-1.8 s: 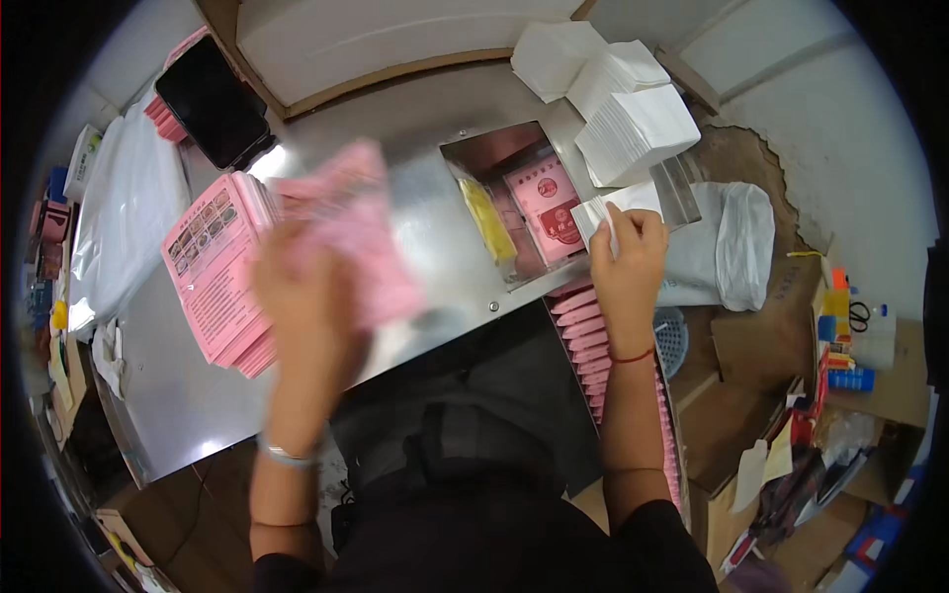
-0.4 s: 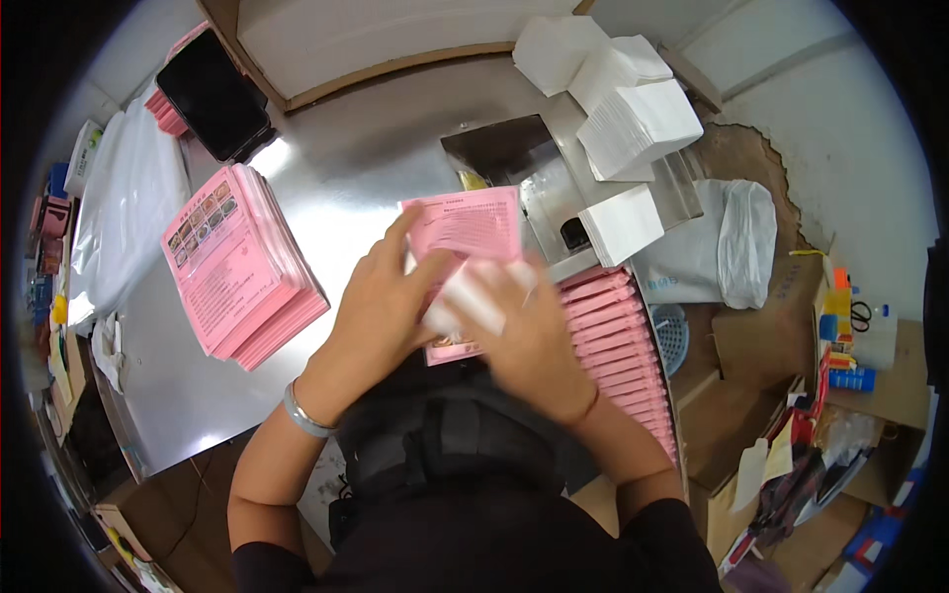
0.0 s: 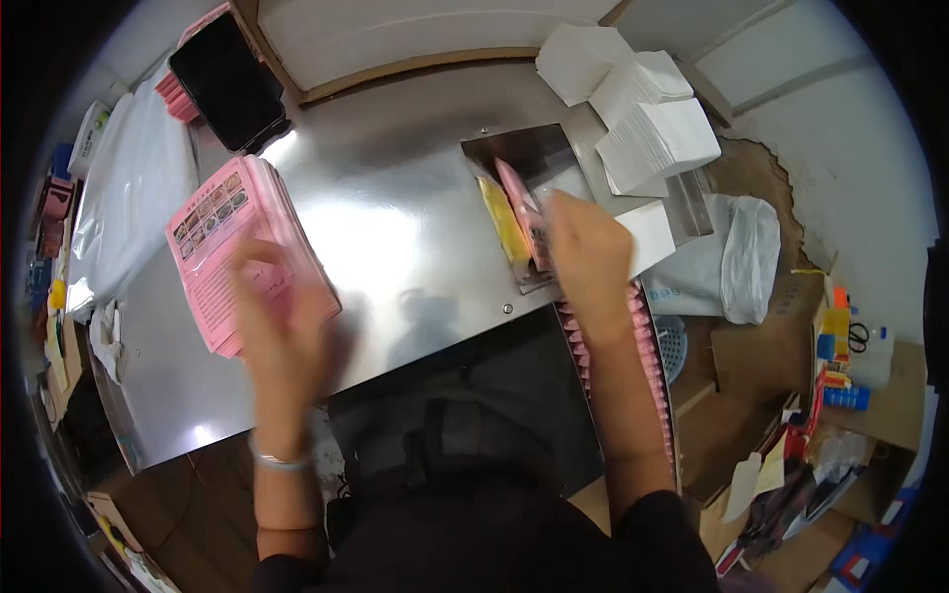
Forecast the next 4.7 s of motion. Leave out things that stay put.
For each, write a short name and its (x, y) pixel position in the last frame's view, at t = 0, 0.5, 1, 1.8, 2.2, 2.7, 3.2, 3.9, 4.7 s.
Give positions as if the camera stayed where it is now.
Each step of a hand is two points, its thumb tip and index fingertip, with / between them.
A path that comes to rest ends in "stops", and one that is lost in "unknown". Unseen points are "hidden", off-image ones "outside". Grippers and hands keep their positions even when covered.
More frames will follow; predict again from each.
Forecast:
pink printed pouch: (522, 212) (565, 216) hidden hidden hidden hidden hidden hidden hidden
pink printed pouch: (225, 249) (476, 274) (469, 274) (456, 248) (446, 253) (466, 240) (478, 214) (563, 221) hidden
pink printed pouch: hidden (211, 262) (211, 262) (211, 262) (211, 262) (211, 262) (211, 262) (235, 246) (462, 250)
short stack of white napkins: (645, 237) (645, 237) (645, 237) (645, 237) (645, 237) (645, 237) (645, 237) (724, 138) hidden
small bunch of white napkins: hidden (642, 233) (718, 132) (463, 340) (453, 259) hidden hidden hidden hidden
left hand: (313, 275)/(284, 249) (490, 324)/(486, 287) (433, 320)/(412, 285) (419, 316)/(422, 270) (443, 315)/(449, 290) (470, 310)/(442, 249) (503, 325)/(555, 268) (238, 267)/(228, 247) (432, 313)/(436, 257)
right hand: (550, 208)/(553, 200) (629, 244)/(630, 214) (693, 147)/(710, 112) (574, 244)/(559, 207) (528, 223)/(502, 192) (669, 140)/(670, 121) (486, 252)/(476, 233) (673, 148)/(696, 126) (515, 310)/(489, 286)

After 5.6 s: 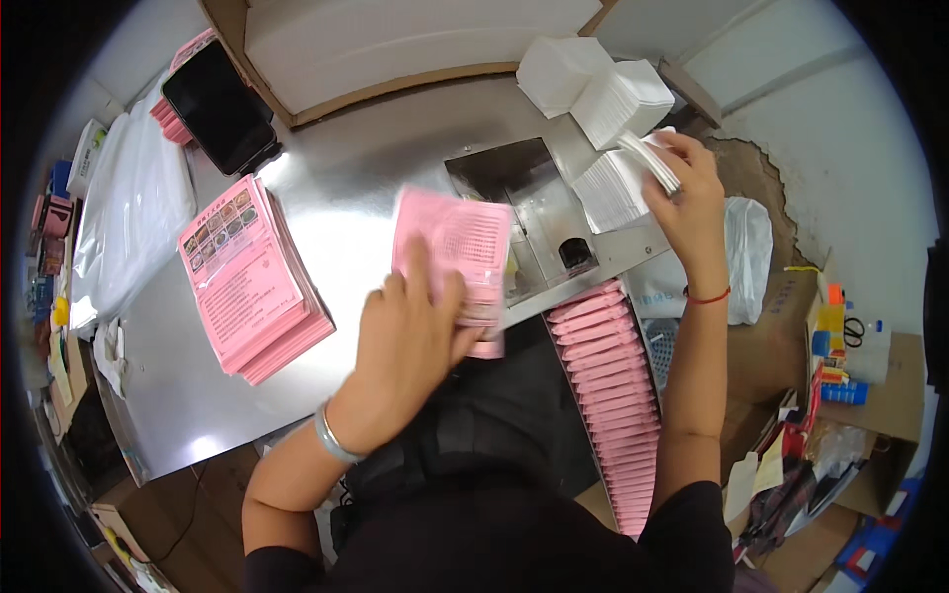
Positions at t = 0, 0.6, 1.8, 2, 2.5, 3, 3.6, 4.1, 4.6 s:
pink printed pouch: (451, 270) (499, 225) hidden hidden hidden hidden hidden hidden hidden
pink printed pouch: (237, 273) (237, 273) (437, 270) (442, 277) (465, 292) (499, 227) (546, 249) hidden hidden
pink printed pouch: hidden hidden (238, 268) (238, 268) (238, 268) (238, 268) (464, 301) (441, 278) (473, 297)
tall stack of white napkins: (623, 187) (620, 219) stops
left hand: (465, 337)/(448, 286) (444, 339)/(450, 287) (438, 330)/(437, 303) (435, 327)/(445, 288) (449, 340)/(446, 293) (374, 305)/(360, 266) (464, 338)/(457, 297) (443, 313)/(429, 275) (441, 346)/(442, 291)
right hand: (639, 177)/(639, 151) (512, 222)/(522, 216) (459, 294)/(434, 271) (604, 218)/(615, 190) (599, 250)/(595, 211) (529, 221)/(530, 205) (579, 264)/(570, 232) (599, 230)/(602, 206) (552, 294)/(541, 259)

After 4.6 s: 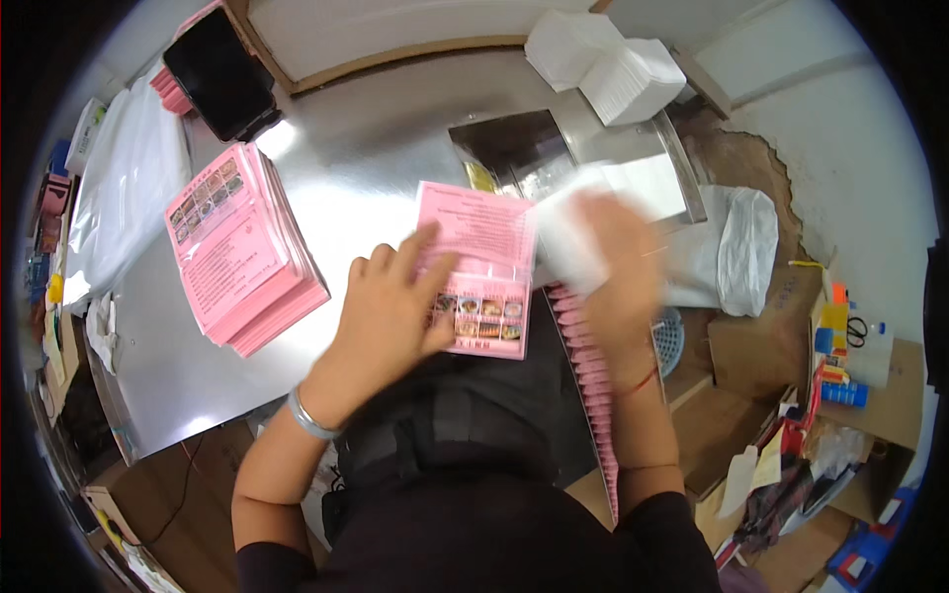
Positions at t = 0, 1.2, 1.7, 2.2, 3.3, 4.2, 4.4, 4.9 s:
pink printed pouch: (474, 270) (562, 230) hidden hidden hidden hidden hidden hidden
pink printed pouch: (224, 237) (351, 226) (448, 244) (437, 243) (555, 202) hidden hidden hidden
pink printed pouch: hidden (211, 247) (211, 247) (211, 247) (384, 242) (444, 241) (466, 270) (513, 196)
small bunch of white napkins: hidden (637, 196) (451, 240) hidden hidden hidden hidden hidden
small bunch of white napkins: hidden hidden hidden hidden hidden (609, 193) (628, 205) hidden
left hand: (440, 320)/(442, 262) (354, 253)/(333, 236) (426, 303)/(415, 275) (473, 275)/(450, 216) (391, 272)/(365, 255) (460, 284)/(432, 229) (456, 321)/(448, 266) (406, 296)/(385, 248)
right hand: (558, 269)/(548, 230) (635, 206)/(646, 173) (456, 264)/(443, 239) (614, 207)/(623, 182) (612, 208)/(619, 185) (611, 211)/(621, 188) (617, 230)/(620, 194) (518, 206)/(523, 198)

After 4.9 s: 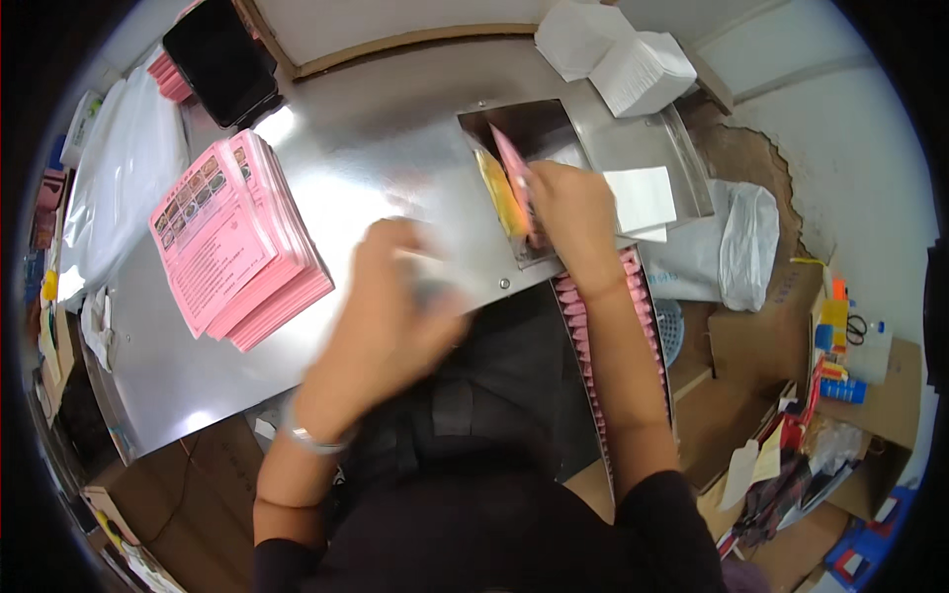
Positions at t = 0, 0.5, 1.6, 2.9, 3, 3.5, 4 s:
pink printed pouch: (516, 185) (558, 194) hidden hidden hidden hidden hidden
pink printed pouch: (208, 240) (460, 253) (452, 238) (524, 193) (558, 181) (558, 181) hidden
pink printed pouch: hidden (203, 241) (203, 241) (203, 241) (203, 241) (235, 208) (219, 216)
tall stack of white napkins: (638, 202) (638, 202) (638, 202) (638, 202) (655, 191) (677, 45) hidden
tall stack of white napkins: (642, 73) (642, 73) (642, 73) (642, 73) (642, 73) (642, 73) (635, 115)
small bunch of white napkins: hidden (623, 190) (453, 239) hidden hidden hidden hidden
left hand: (409, 286)/(388, 237) (457, 275)/(442, 251) (416, 288)/(409, 260) (354, 277)/(331, 238) (213, 250)/(180, 229) (236, 248)/(232, 213) (226, 243)/(211, 237)
right hand: (521, 195)/(526, 187) (618, 202)/(629, 174) (464, 261)/(447, 229) (560, 193)/(570, 174) (595, 196)/(612, 179) (631, 43)/(643, 36) (641, 90)/(637, 85)

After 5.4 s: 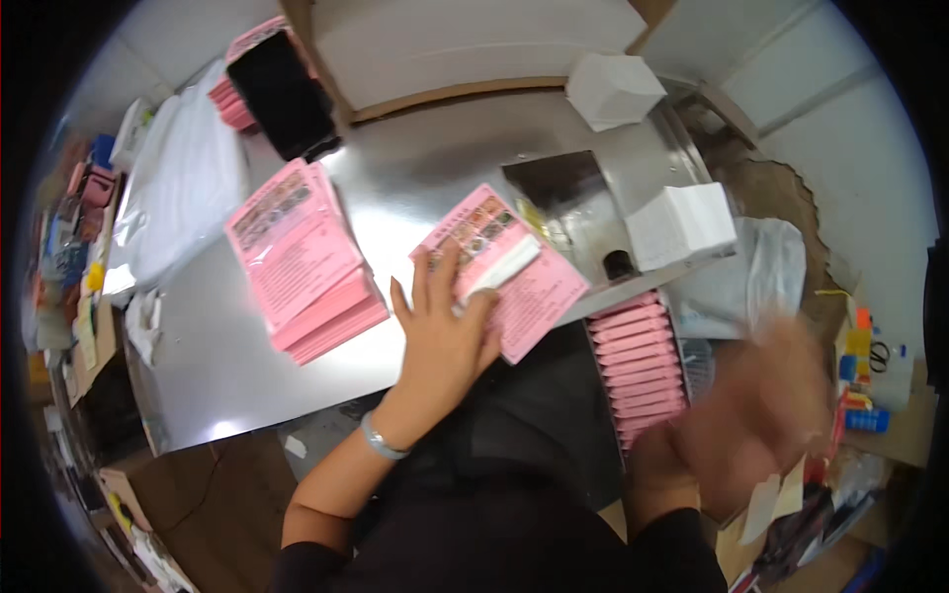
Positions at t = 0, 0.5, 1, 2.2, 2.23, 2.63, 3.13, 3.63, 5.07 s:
pink printed pouch: (500, 271) (493, 272) (495, 273) (547, 228) (548, 232) (591, 229) (591, 229) hidden hidden
pink printed pouch: (292, 245) (292, 245) (292, 245) (292, 245) (292, 245) (306, 236) (392, 258) (491, 276) (592, 236)
small bunch of white napkins: hidden hidden hidden hidden hidden (664, 229) (684, 219) (488, 284) hidden
left hand: (473, 331)/(474, 303) (487, 330)/(484, 306) (482, 329)/(486, 297) (500, 366)/(508, 308) (455, 335)/(437, 275) (310, 277)/(285, 251) (412, 302)/(390, 278) (476, 327)/(479, 298) (289, 271)/(272, 259)

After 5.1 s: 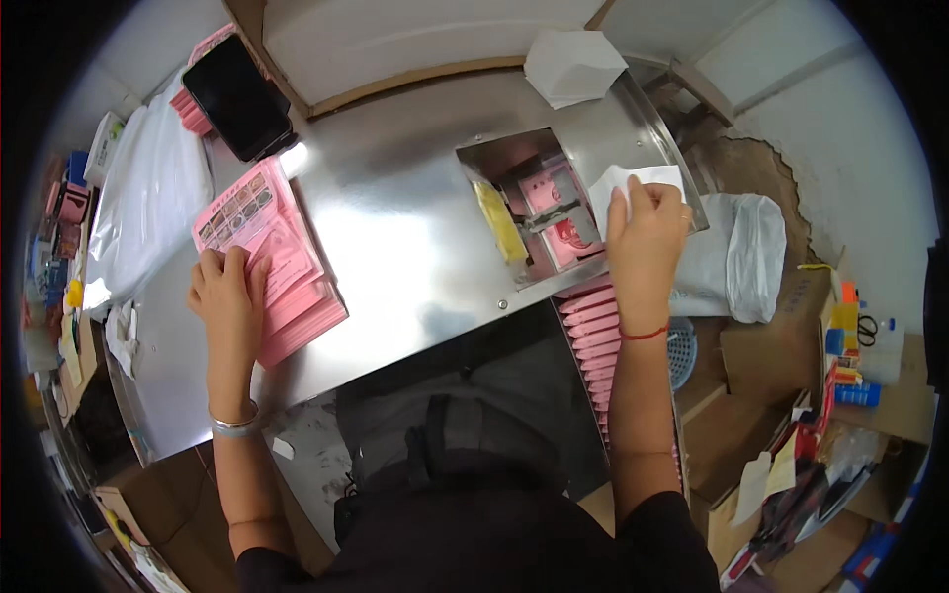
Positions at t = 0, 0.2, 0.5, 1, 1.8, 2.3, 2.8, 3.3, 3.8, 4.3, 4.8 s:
pink printed pouch: (255, 245) (441, 264) (475, 279) (458, 263) (477, 285) (479, 281) (482, 285) (509, 208) (559, 215) hidden hidden
pink printed pouch: hidden (259, 248) (259, 248) (259, 248) (259, 248) (259, 248) (259, 248) (259, 248) (445, 270) (443, 261) (461, 263)
small bunch of white napkins: hidden hidden hidden hidden (609, 238) (649, 201) (649, 204) hidden hidden hidden hidden
small bunch of white napkins: hidden hidden hidden hidden hidden hidden hidden hidden (629, 220) (449, 286) hidden
left hand: (257, 267)/(241, 256) (458, 308)/(430, 284) (472, 339)/(460, 288) (450, 302)/(436, 258) (453, 314)/(456, 282) (449, 315)/(450, 283) (456, 322)/(454, 282) (506, 348)/(500, 305) (452, 310)/(436, 291) (447, 320)/(454, 291) (464, 326)/(434, 273)
right hand: (626, 198)/(636, 182) (630, 214)/(635, 196) (655, 217)/(657, 189) (623, 221)/(631, 198) (620, 251)/(613, 218) (621, 221)/(641, 196) (651, 222)/(653, 190) (511, 232)/(515, 223) (628, 230)/(633, 203) (482, 276)/(471, 260) (633, 227)/(634, 202)

